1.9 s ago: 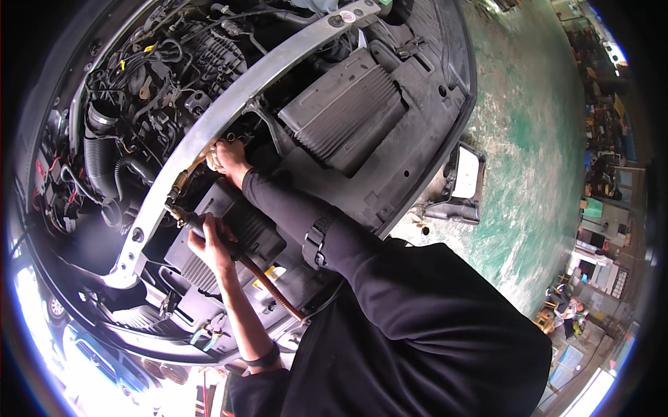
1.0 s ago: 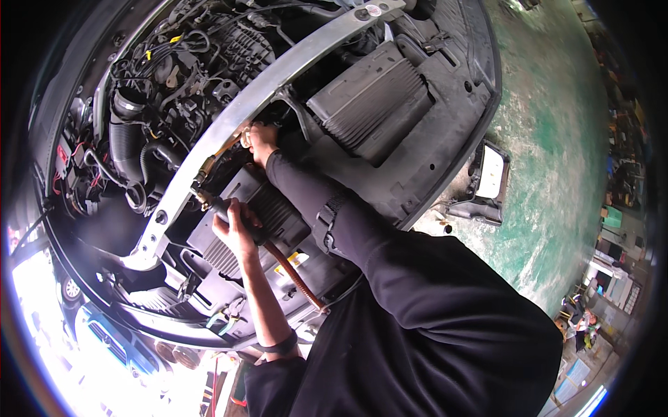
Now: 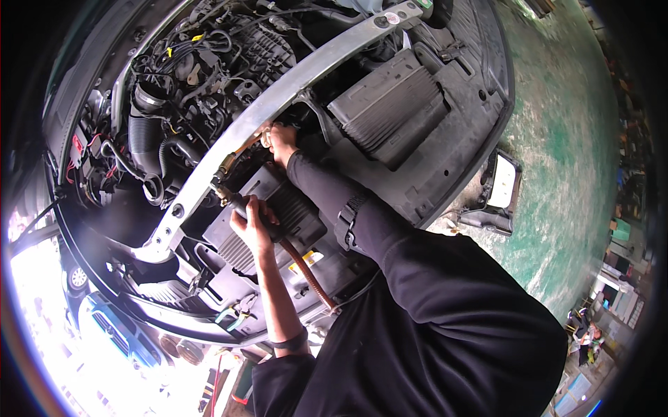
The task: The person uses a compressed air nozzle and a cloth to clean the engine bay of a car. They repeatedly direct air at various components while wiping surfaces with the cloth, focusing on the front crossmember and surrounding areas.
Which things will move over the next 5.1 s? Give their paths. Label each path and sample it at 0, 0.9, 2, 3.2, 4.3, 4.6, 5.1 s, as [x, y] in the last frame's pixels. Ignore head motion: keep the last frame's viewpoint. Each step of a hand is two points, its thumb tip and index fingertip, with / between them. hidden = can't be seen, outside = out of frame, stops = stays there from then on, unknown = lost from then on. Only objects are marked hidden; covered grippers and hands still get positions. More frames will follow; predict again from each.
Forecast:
black-handled air nozzle with brass fitting and hose: [237, 201] [238, 202] [253, 178] [253, 185] [250, 195] [250, 194] [241, 202]
small white cloth: [266, 138] [269, 137] [290, 109] [293, 116] [288, 125] [288, 127] [275, 136]
left hand: [251, 197]/[256, 200] [253, 195]/[257, 200] [265, 181]/[265, 175] [266, 187]/[268, 184] [263, 189]/[268, 197] [264, 189]/[268, 197] [255, 195]/[258, 201]
right hand: [269, 119]/[270, 134] [270, 119]/[273, 135] [283, 100]/[283, 108] [291, 97]/[289, 117] [290, 115]/[286, 124] [288, 116]/[284, 124] [271, 128]/[274, 130]

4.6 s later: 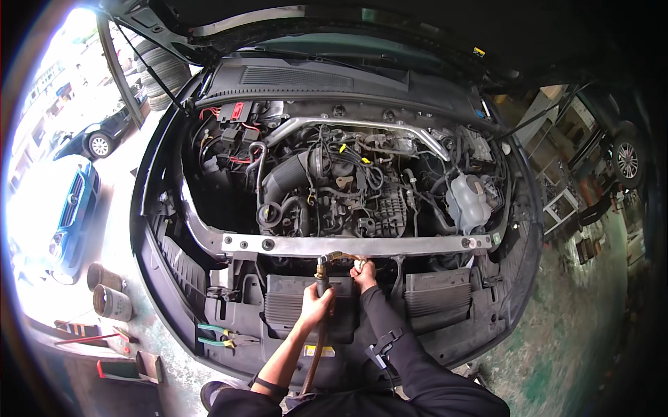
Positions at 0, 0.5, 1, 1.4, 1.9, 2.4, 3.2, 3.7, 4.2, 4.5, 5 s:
black-handled air nozzle with brass fitting and hose: [323, 284] [313, 282] [304, 279] stops
small white cloth: [359, 266] [348, 264] [335, 259] [339, 258] [341, 260] [345, 260] [347, 260] [345, 260] stops
left hand: [334, 289]/[331, 295] [325, 287]/[322, 292] [312, 284]/[310, 292] [310, 282]/[308, 291] stops
right hand: [365, 259]/[359, 262] [350, 257]/[350, 260] [343, 251]/[339, 252] [350, 252]/[345, 252] [356, 255]/[350, 256] [360, 257]/[352, 258] [358, 256]/[356, 256] [359, 256]/[353, 256] [353, 254]/[350, 256] [351, 254]/[350, 257] [347, 251]/[346, 254]

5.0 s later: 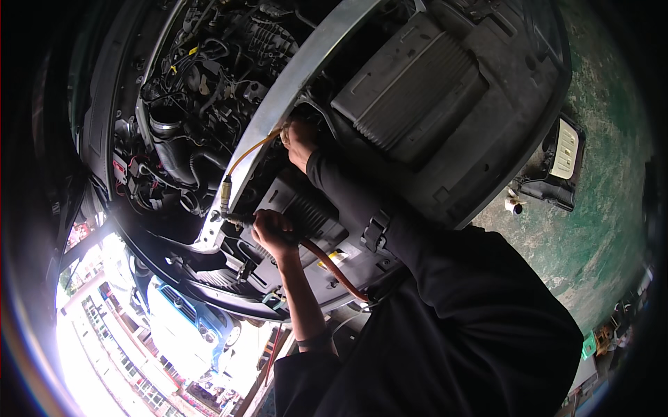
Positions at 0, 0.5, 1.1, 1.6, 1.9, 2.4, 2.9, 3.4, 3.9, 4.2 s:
small white cloth: [285, 136] [282, 137] [287, 131] [289, 131] [280, 141] [285, 134] [292, 128] [297, 126] stops
right hand: [282, 122]/[282, 128] [290, 118]/[288, 128] [297, 116]/[287, 123] [296, 116]/[293, 123] [291, 122]/[288, 128] [287, 121]/[286, 127] [286, 117]/[282, 117] [297, 111]/[293, 114] stops

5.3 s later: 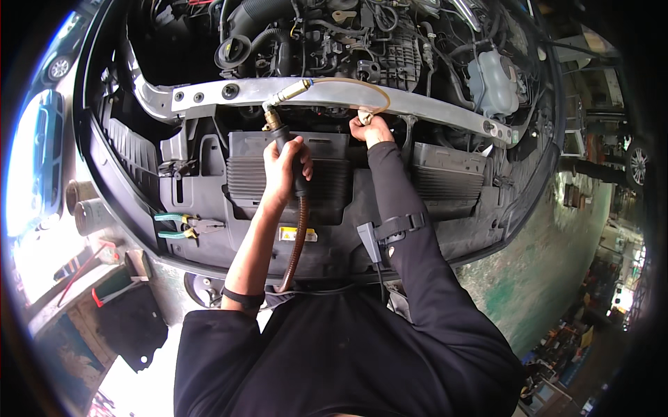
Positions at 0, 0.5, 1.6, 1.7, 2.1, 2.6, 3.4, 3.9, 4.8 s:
black-handled air nozzle with brass fitting and hose: [281, 136] [290, 140] [301, 140] [302, 140] [308, 136] [317, 135] [309, 134] [292, 131] [293, 129]
small white cloth: [364, 116] [375, 115] [380, 116] [380, 117] [372, 118] [366, 118] [352, 117] [329, 116] [317, 108]
left hand: [298, 137]/[299, 150] [308, 142]/[308, 152] [319, 145]/[315, 156] [319, 146]/[316, 156] [324, 147]/[318, 156] [330, 146]/[325, 155] [325, 143]/[319, 154] [307, 140]/[302, 149] [305, 139]/[299, 146]
right hand: [362, 110]/[368, 112] [372, 107]/[371, 108] [377, 108]/[374, 108] [378, 108]/[375, 108] [370, 107]/[371, 111] [365, 105]/[364, 110] [359, 111]/[355, 108] [349, 107]/[340, 106] [339, 104]/[336, 101]

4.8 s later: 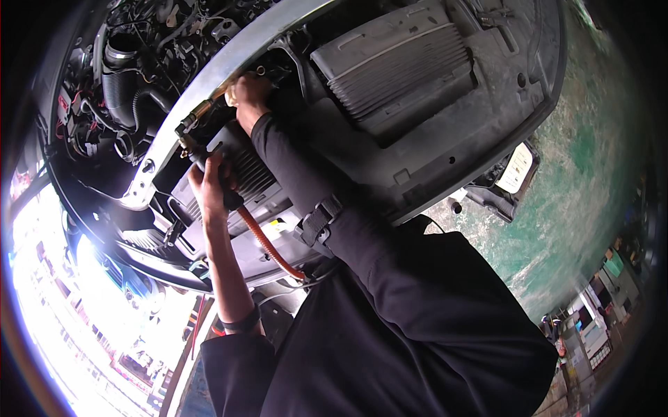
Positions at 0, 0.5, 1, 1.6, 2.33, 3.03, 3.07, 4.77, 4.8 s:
black-handled air nozzle with brass fitting and hose: [198, 154] [203, 150] [205, 147] [211, 138] [198, 146] [195, 160] [195, 161] [192, 167] [192, 167]
small white cloth: [231, 95] [244, 81] [241, 84] [240, 80] [232, 92] stops
left hand: [212, 153]/[219, 157] [222, 146]/[226, 156] [224, 142]/[229, 152] [230, 138]/[234, 148] [217, 143]/[222, 151] [213, 159]/[217, 163] [213, 159]/[216, 163] [210, 165]/[213, 166] [210, 165]/[213, 165]
right hand: [247, 72]/[241, 73] [252, 59]/[244, 59] [249, 69]/[246, 72] [237, 58]/[239, 60] [248, 69]/[239, 83] [241, 78]/[236, 82] [242, 78]/[236, 83] [245, 71]/[234, 75] [244, 72]/[234, 76]

